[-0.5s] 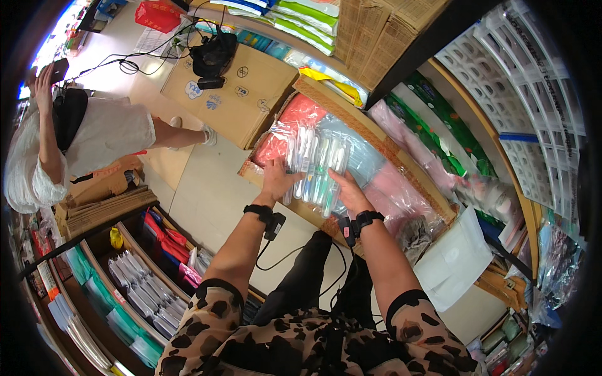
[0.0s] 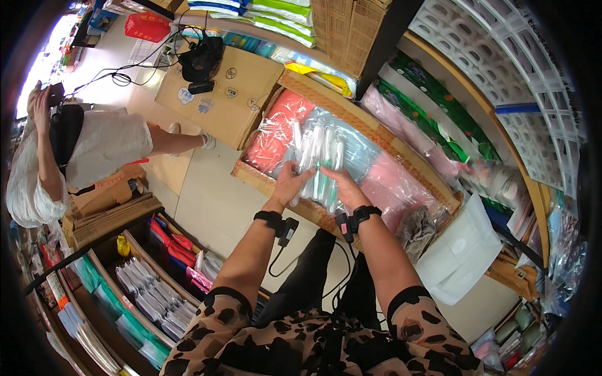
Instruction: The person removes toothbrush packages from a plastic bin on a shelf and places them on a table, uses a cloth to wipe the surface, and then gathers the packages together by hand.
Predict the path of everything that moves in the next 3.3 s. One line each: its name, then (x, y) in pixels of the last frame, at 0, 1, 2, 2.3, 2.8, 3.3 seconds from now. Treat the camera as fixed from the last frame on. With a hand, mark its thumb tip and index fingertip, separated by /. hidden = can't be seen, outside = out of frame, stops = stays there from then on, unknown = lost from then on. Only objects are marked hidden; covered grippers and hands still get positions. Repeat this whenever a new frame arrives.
bundle of clear toothbrush packages: (318, 165) (376, 195) (401, 217) (441, 235) (502, 276) (538, 291)
left hand: (311, 171)/(296, 165) (369, 211)/(364, 189) (395, 234)/(393, 204) (433, 261)/(434, 215) (484, 303)/(507, 253) (521, 320)/(543, 267)
right hand: (321, 168)/(319, 161) (382, 210)/(373, 202) (403, 229)/(399, 220) (440, 245)/(437, 228) (506, 287)/(505, 258) (544, 304)/(540, 271)

